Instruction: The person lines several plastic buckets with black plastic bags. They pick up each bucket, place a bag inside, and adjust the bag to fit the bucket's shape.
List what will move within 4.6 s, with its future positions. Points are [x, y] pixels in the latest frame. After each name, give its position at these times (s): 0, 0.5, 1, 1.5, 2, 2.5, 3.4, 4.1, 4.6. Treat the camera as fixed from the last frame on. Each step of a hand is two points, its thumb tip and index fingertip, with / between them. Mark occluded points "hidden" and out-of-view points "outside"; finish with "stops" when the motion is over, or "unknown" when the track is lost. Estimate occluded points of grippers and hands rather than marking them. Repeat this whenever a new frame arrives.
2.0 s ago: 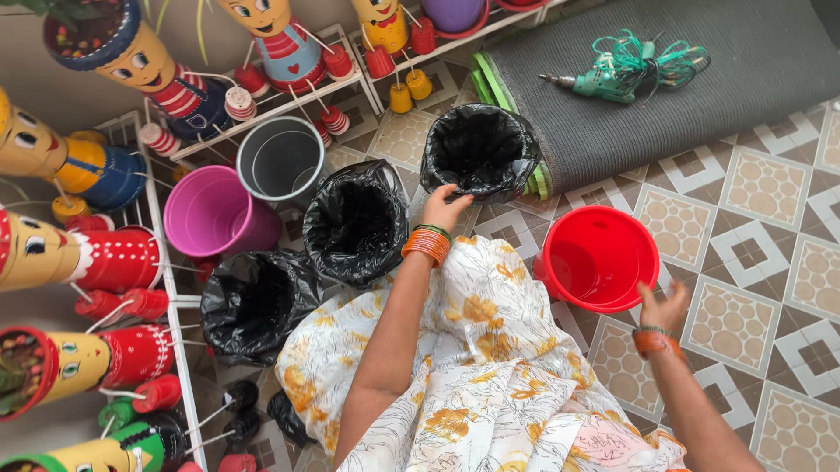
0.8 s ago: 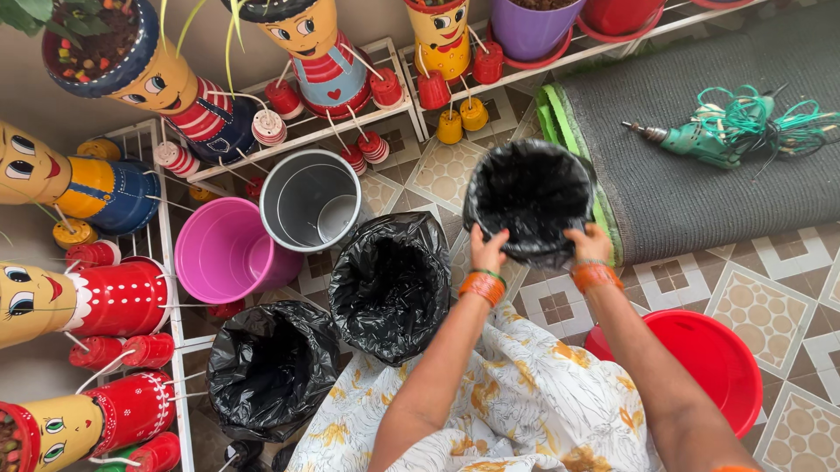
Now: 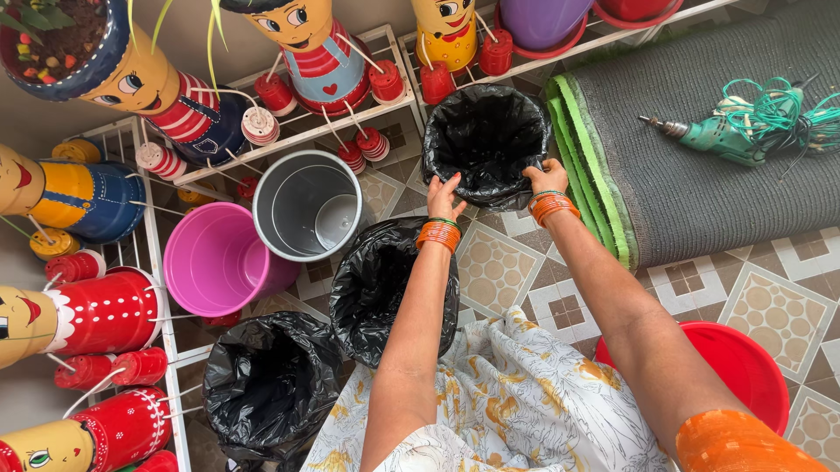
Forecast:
gray plastic bucket: [308, 206] [308, 206] [308, 206] [320, 208] [318, 205] [309, 163] [560, 267] [569, 274] [563, 281]
left hand: [456, 177]/[435, 176] [457, 185]/[432, 180] [295, 233]/[287, 223] [298, 259]/[294, 261] [296, 257]/[295, 251] [276, 235]/[274, 223] [511, 313]/[507, 293] [529, 314]/[517, 297] [367, 348]/[347, 347]
right hand: [526, 172]/[537, 168] [537, 172]/[562, 168] [404, 205]/[407, 189] [367, 206]/[381, 196] [360, 210]/[372, 205] [364, 173]/[371, 164] [608, 294]/[614, 289] [610, 288]/[661, 268] [426, 246]/[427, 230]

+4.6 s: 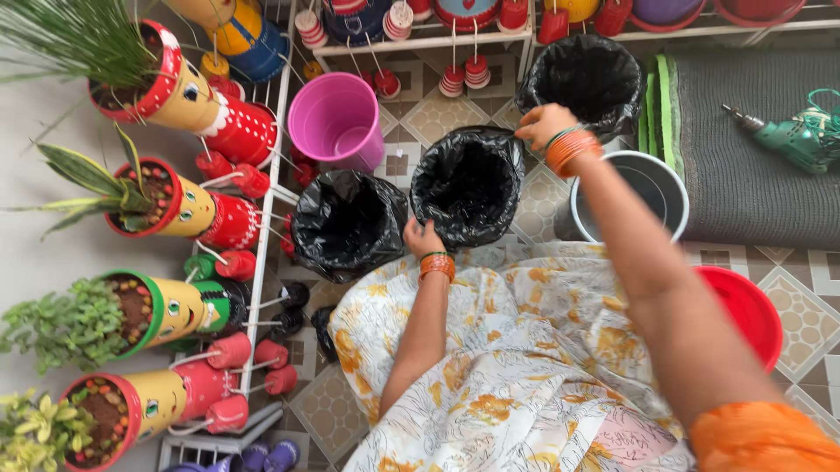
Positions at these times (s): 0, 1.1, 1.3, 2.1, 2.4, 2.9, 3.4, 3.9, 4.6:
green bucket lined with black bag: [467, 185] [460, 95] [462, 88] [465, 103] [465, 103] [463, 95] [471, 99] stops
left hand: [430, 218]/[413, 212] [429, 131]/[411, 116] [429, 123]/[413, 108] [437, 132]/[416, 117] [435, 129]/[418, 116] [431, 114]/[402, 98] [447, 180]/[436, 161] [328, 272]/[321, 266] [295, 254]/[275, 256]
right hand: [522, 133]/[525, 124] [494, 122]/[501, 117] [492, 114]/[500, 110] [493, 125]/[500, 124] [491, 124]/[499, 127] [478, 136]/[506, 129] [444, 226]/[452, 209] [446, 247]/[446, 244] [385, 197]/[386, 196]

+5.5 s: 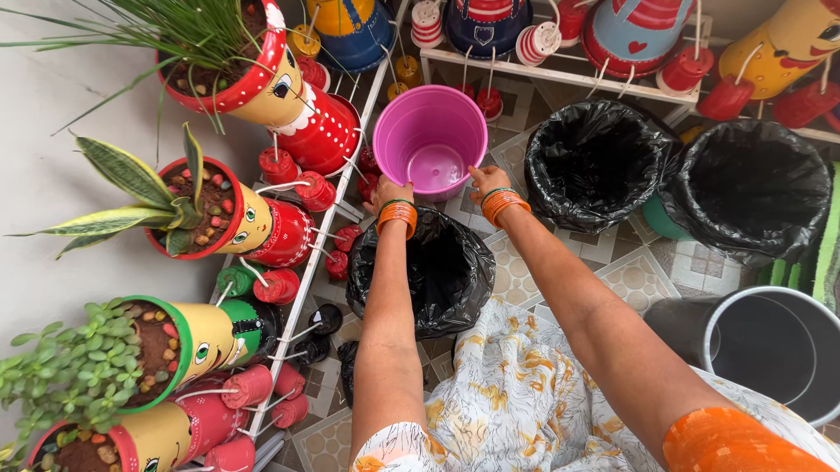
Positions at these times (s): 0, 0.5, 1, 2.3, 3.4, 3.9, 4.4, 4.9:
green bucket lined with black bag: [430, 271] [430, 271] [430, 271] [430, 271] [409, 272] [416, 229] [450, 143] [455, 135]
pink plastic bucket: [430, 140] [439, 137] [478, 116] [581, 293] [577, 304] stops
left hand: [411, 183]/[388, 181] [421, 184]/[394, 174] [453, 184]/[414, 167] [534, 305]/[524, 297] [386, 311]/[363, 301] [394, 270]/[361, 252] [408, 187]/[396, 173] [422, 177]/[409, 160]
right hand: [471, 168]/[476, 174] [475, 168]/[478, 173] [530, 164]/[535, 172] [611, 327]/[618, 332] [456, 257]/[471, 242] [474, 228]/[481, 213] [488, 174]/[499, 167] [489, 168]/[500, 164]

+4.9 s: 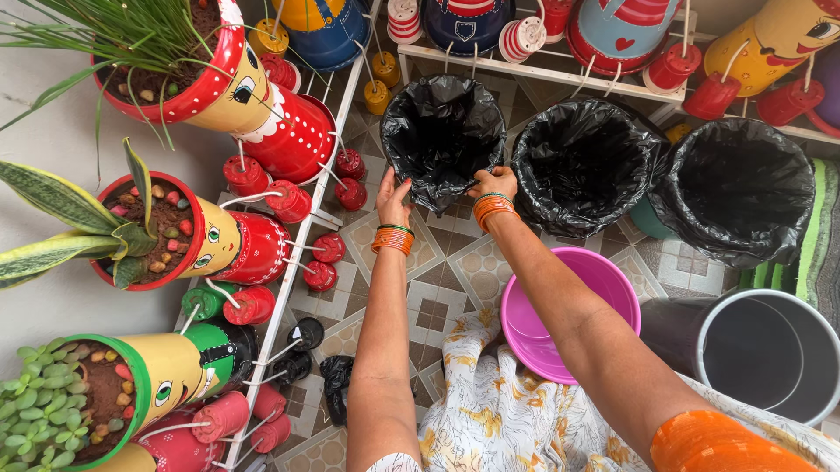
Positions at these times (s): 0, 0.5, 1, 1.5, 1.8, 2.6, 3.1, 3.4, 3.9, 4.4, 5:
pink plastic bucket: [571, 315] [571, 315] [571, 315] [571, 315] [571, 315] [571, 315] [571, 315] [571, 315] [571, 315] [562, 300] [552, 286]
red plastic bucket: outside outside outside outside outside outside [692, 298] [453, 264] [411, 258] [408, 252] [414, 250]
left hand: [408, 183]/[394, 164] [392, 198]/[369, 189] [493, 233]/[477, 207] outside outside/[822, 448] outside [572, 325]/[558, 292] [404, 313]/[390, 293] [388, 298]/[375, 287] [396, 297]/[373, 278] [391, 305]/[353, 299]
right hand: [479, 173]/[489, 168] [482, 199]/[501, 190] outside outside outside outside [814, 345]/[810, 313] [534, 284]/[525, 267] [469, 295]/[475, 262] [524, 352]/[525, 342] [501, 344]/[518, 308]

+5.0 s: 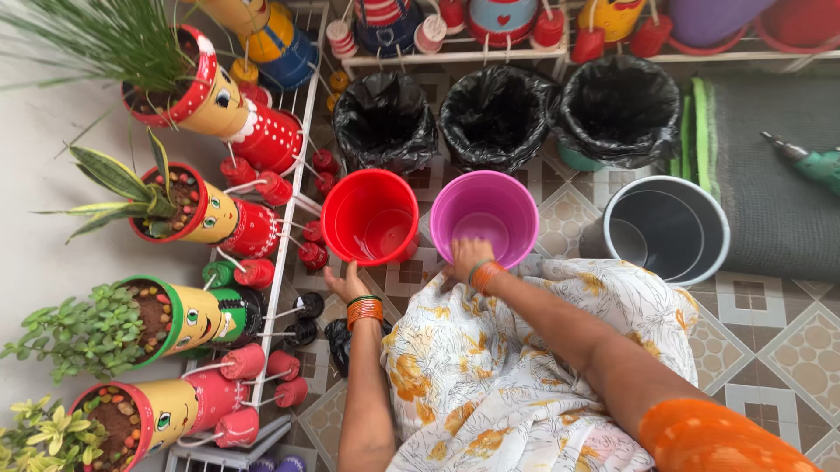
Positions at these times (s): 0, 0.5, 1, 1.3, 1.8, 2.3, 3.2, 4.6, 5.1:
gray plastic bucket: [663, 231] [666, 222] [628, 217] [617, 214] stops
black plastic bag: [341, 345] [341, 345] [341, 345] [341, 345] [341, 345] [341, 345] [334, 349] [475, 178] [482, 215]
left hand: [351, 257]/[322, 261] [576, 207]/[564, 186] [604, 252]/[580, 226] [590, 249]/[564, 220] [493, 278]/[479, 244] [333, 398]/[321, 381] [360, 355]/[357, 350] [383, 228]/[385, 220] [438, 207]/[426, 199]
right hand: [445, 271]/[456, 241] [716, 190]/[751, 180] [649, 243]/[640, 248] [635, 237]/[626, 239] [666, 190]/[685, 168] [346, 362]/[334, 330] [357, 367]/[355, 352] [615, 140]/[612, 138] [537, 181]/[543, 168]

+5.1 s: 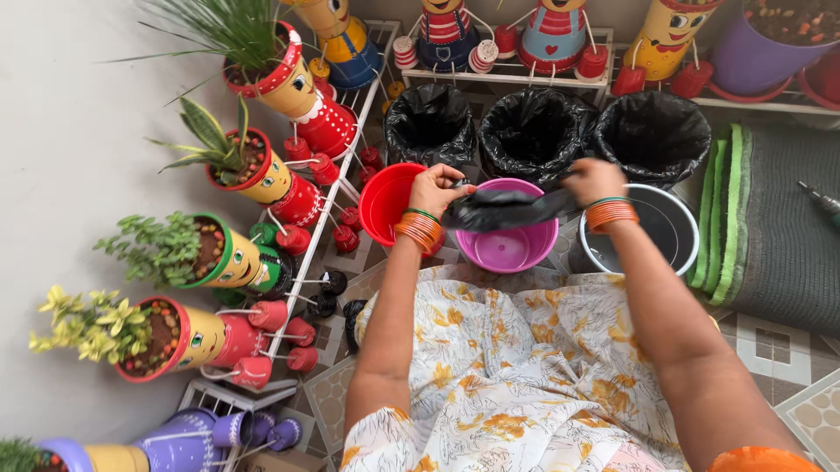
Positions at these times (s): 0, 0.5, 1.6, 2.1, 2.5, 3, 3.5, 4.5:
black plastic bag: [509, 207] [491, 197] [518, 173] [530, 196] [527, 195] [538, 187] [500, 183] [545, 172]
left hand: [470, 189]/[460, 181] [489, 177]/[487, 165] [511, 178]/[511, 179] [506, 202]/[499, 198] [498, 173]/[500, 166] [508, 187]/[520, 169] [463, 178]/[476, 149] [558, 229]/[590, 202]
right hand: [565, 181]/[572, 171] [507, 172]/[503, 173] [540, 164]/[543, 166] [583, 155]/[573, 148] [549, 165]/[544, 154] [597, 152]/[588, 140] [538, 228]/[542, 225] [608, 138]/[602, 135]

